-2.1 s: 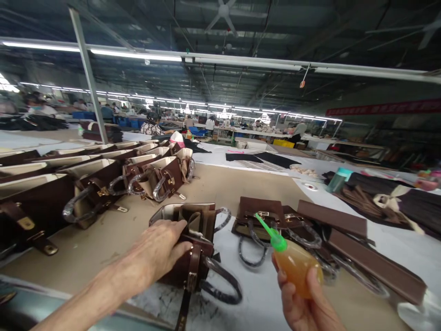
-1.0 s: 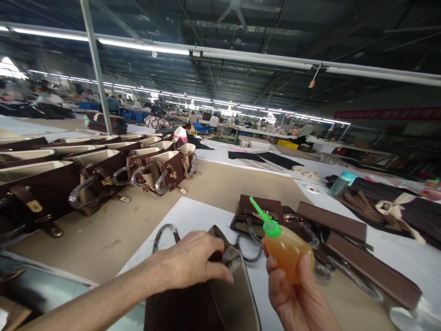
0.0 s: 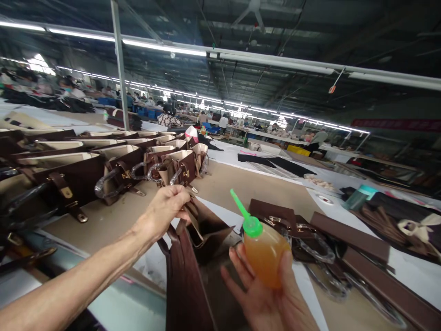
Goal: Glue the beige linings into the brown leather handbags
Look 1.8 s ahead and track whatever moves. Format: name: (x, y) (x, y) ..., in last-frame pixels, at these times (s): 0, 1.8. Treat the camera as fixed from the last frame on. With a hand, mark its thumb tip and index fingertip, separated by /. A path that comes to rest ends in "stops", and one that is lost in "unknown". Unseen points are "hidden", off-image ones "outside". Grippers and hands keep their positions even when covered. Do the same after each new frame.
amber glue bottle with green nozzle: (265, 253) (229, 224)
brown leather handbag with beige lining: (203, 271) (186, 278)
left hand: (192, 201)/(188, 205) (193, 254)/(189, 230)
right hand: (284, 249)/(254, 245) (242, 220)/(229, 212)

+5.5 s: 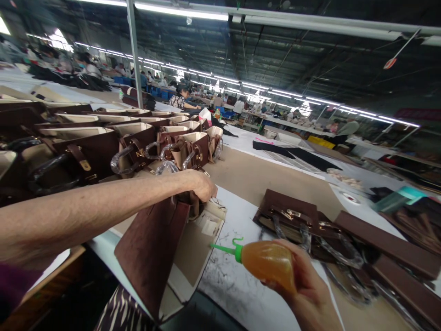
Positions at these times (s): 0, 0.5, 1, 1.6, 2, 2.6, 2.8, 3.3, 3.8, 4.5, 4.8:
amber glue bottle with green nozzle: (267, 263) (255, 294) (261, 279) (268, 245) (256, 232) (254, 241) (255, 242) (252, 251) (253, 274) (254, 299) (255, 295)
brown leather handbag with beige lining: (171, 250) (170, 245) (180, 230) (196, 209) (193, 218) (187, 237) (185, 240) (184, 243) stops
left hand: (200, 197)/(203, 202) (199, 196)/(205, 198) (204, 194)/(208, 190) (211, 200)/(218, 195) (206, 207)/(214, 201) (196, 223)/(206, 216) (193, 228)/(204, 219) (190, 231)/(202, 221) stops
right hand: (265, 277)/(276, 245) (257, 317)/(261, 272) (266, 287)/(267, 260) (273, 249)/(276, 238) (253, 236)/(261, 223) (255, 244)/(260, 231) (255, 245)/(260, 234) (254, 253)/(258, 241) (255, 278)/(257, 257) (257, 303)/(256, 279) (260, 295)/(255, 282)

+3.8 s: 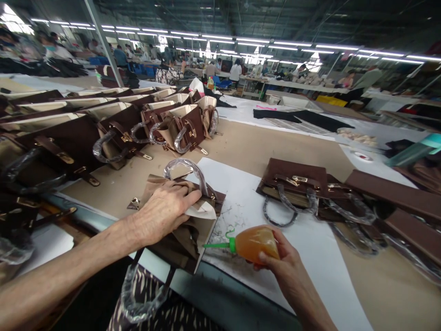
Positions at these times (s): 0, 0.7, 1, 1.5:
amber glue bottle with green nozzle: (255, 245) (256, 269) (258, 266) (255, 278)
right hand: (257, 249)/(259, 228) (259, 274)/(258, 250) (262, 267)/(257, 252) (258, 281)/(260, 257)

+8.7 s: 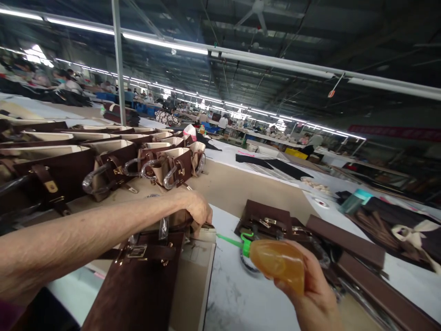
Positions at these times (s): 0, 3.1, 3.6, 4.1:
amber glue bottle with green nozzle: (276, 262) outside (261, 285) (236, 269)
brown leather handbag with beige lining: (155, 276) hidden hidden (161, 239)
right hand: (275, 271)/(289, 244) outside/(259, 311) (266, 286)/(263, 270) (238, 273)/(245, 257)

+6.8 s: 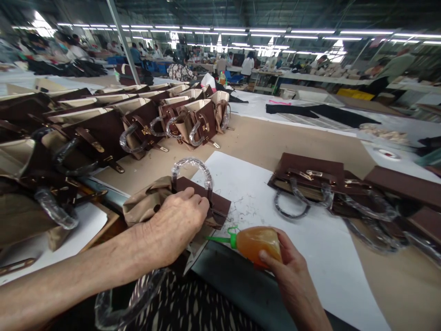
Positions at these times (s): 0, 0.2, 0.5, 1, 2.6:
amber glue bottle with green nozzle: (257, 246) (257, 256) (257, 267) (256, 263) (259, 262)
right hand: (261, 248)/(263, 233) (259, 260)/(262, 240) (260, 269)/(259, 248) (261, 265)/(261, 246) (261, 269)/(272, 248)

